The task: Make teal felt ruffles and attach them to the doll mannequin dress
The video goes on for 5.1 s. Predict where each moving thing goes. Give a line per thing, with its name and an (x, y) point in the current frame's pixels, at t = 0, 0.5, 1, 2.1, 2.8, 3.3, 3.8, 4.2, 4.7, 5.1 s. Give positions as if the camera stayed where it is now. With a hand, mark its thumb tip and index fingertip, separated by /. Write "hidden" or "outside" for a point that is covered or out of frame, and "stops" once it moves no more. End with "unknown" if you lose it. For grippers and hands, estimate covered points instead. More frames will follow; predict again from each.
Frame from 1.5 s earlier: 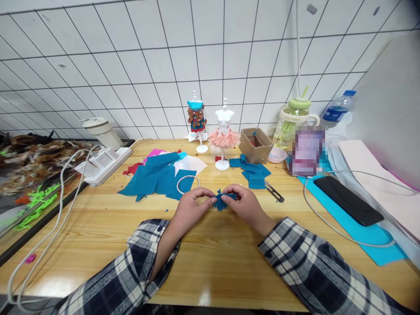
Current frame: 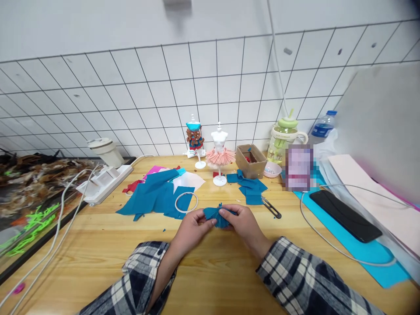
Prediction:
teal pleated ruffle: (217, 217) (224, 209) (228, 209) (221, 175) (218, 176) (220, 175) (226, 180) (230, 179) (222, 173) (219, 173)
white mannequin with pink skirt: (220, 156) (220, 154) (217, 171) (219, 180) (217, 180) (219, 180) (223, 184) (226, 184) (218, 181) (217, 177)
left hand: (218, 222)/(218, 219) (222, 177)/(215, 168) (213, 196)/(216, 197) (214, 207)/(220, 209) (215, 207)/(219, 210) (214, 207)/(219, 211) (216, 209)/(216, 220) (217, 211)/(220, 218) (216, 207)/(219, 216) (213, 206)/(217, 207)
right hand: (219, 210)/(217, 210) (227, 203)/(225, 200) (232, 201)/(228, 199) (228, 168)/(226, 163) (229, 167)/(240, 171) (230, 166)/(241, 170) (228, 169)/(227, 154) (231, 166)/(230, 154) (216, 182)/(214, 167) (234, 168)/(232, 152)

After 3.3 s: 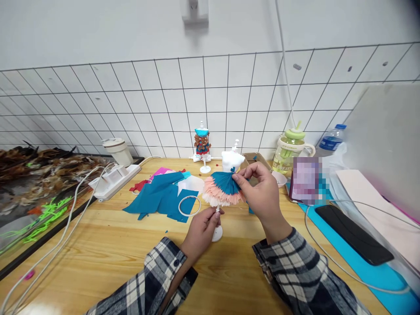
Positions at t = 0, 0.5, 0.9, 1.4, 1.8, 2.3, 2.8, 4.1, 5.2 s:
teal pleated ruffle: (226, 182) (232, 187) (236, 186) (229, 180) (224, 179) (224, 178) (224, 178) (204, 170) (218, 174)
white mannequin with pink skirt: (224, 186) (229, 191) (231, 191) (224, 187) (222, 183) (221, 183) (222, 182) (206, 177) (220, 175)
left hand: (218, 213)/(222, 217) (219, 215)/(219, 226) (221, 217)/(222, 225) (220, 213)/(222, 222) (217, 211)/(221, 213) (217, 210)/(220, 211) (217, 210)/(220, 212) (213, 206)/(217, 206) (220, 192)/(223, 193)
right hand: (236, 174)/(246, 179) (234, 176)/(234, 162) (238, 174)/(237, 162) (222, 189)/(221, 174) (241, 176)/(239, 160) (238, 173)/(235, 174) (237, 175)/(233, 174) (219, 189)/(220, 192) (257, 212)/(256, 209)

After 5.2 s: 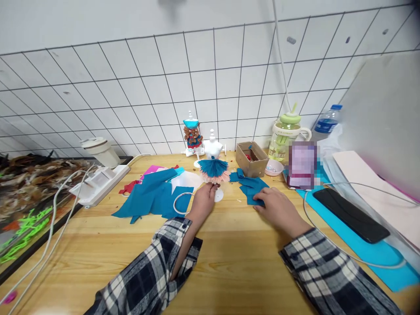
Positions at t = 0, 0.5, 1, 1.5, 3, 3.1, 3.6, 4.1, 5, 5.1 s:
teal pleated ruffle: (213, 167) (213, 164) (215, 154) stops
white mannequin with pink skirt: (214, 169) (215, 165) (215, 155) stops
teal felt strip: (255, 186) (251, 185) (222, 205) (228, 220) (220, 207) (219, 210) (221, 215) (223, 235) (218, 228) (217, 223)
left hand: (215, 186)/(219, 186) (217, 188)/(216, 186) (217, 225)/(224, 218) (225, 236)/(227, 226) (209, 220)/(216, 198) (216, 225)/(218, 203) (218, 235)/(215, 235) (213, 204)/(215, 198) (212, 204)/(218, 200) (217, 218)/(223, 212)
right hand: (256, 203)/(254, 200) (261, 189)/(259, 186) (226, 233)/(225, 237) (243, 208)/(237, 206) (240, 209)/(235, 201) (240, 214)/(231, 207) (243, 214)/(230, 208) (230, 218)/(230, 213) (220, 231)/(219, 223) (220, 239)/(221, 234)

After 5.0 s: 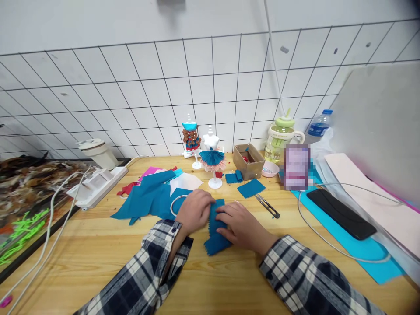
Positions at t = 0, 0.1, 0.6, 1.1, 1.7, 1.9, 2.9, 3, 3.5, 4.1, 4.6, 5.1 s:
teal felt strip: (217, 227) (215, 223) (213, 205) (218, 213) (216, 208) (216, 204) (216, 203) stops
left hand: (210, 204)/(216, 201) (215, 218)/(221, 212) (210, 212)/(216, 206) (210, 216)/(221, 216) (216, 221)/(218, 212) (221, 232)/(220, 230) (218, 228)/(218, 231) stops
right hand: (218, 231)/(217, 223) (218, 238)/(219, 234) (222, 227)/(215, 207) (225, 221)/(219, 220) (224, 232)/(222, 232) (224, 232)/(224, 232) (224, 227)/(226, 230) stops

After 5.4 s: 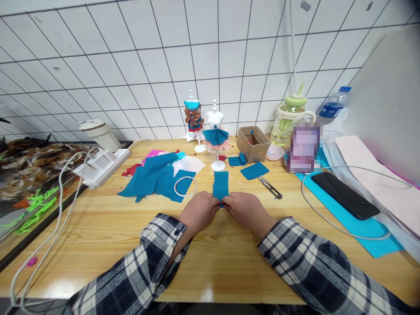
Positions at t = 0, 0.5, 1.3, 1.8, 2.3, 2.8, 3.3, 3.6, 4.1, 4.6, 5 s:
teal felt strip: (220, 186) (217, 187) (220, 188) (220, 190) (220, 190) (221, 191) (220, 192) (222, 194) (222, 196) (222, 199) (222, 201)

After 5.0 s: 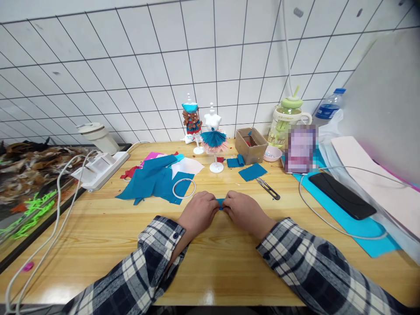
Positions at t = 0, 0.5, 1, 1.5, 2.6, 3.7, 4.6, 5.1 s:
left hand: (219, 208)/(220, 210) (219, 208)/(221, 208) (218, 208)/(220, 209) (217, 207)/(217, 210) (217, 202)/(221, 204) (216, 204)/(219, 207) (216, 201)/(217, 202) (217, 200)/(217, 202)
right hand: (225, 207)/(226, 211) (226, 207)/(227, 210) (227, 207)/(227, 210) (228, 207)/(227, 209) (222, 206)/(221, 199) (231, 195)/(229, 197) (240, 187)/(240, 190) (220, 205)/(221, 206)

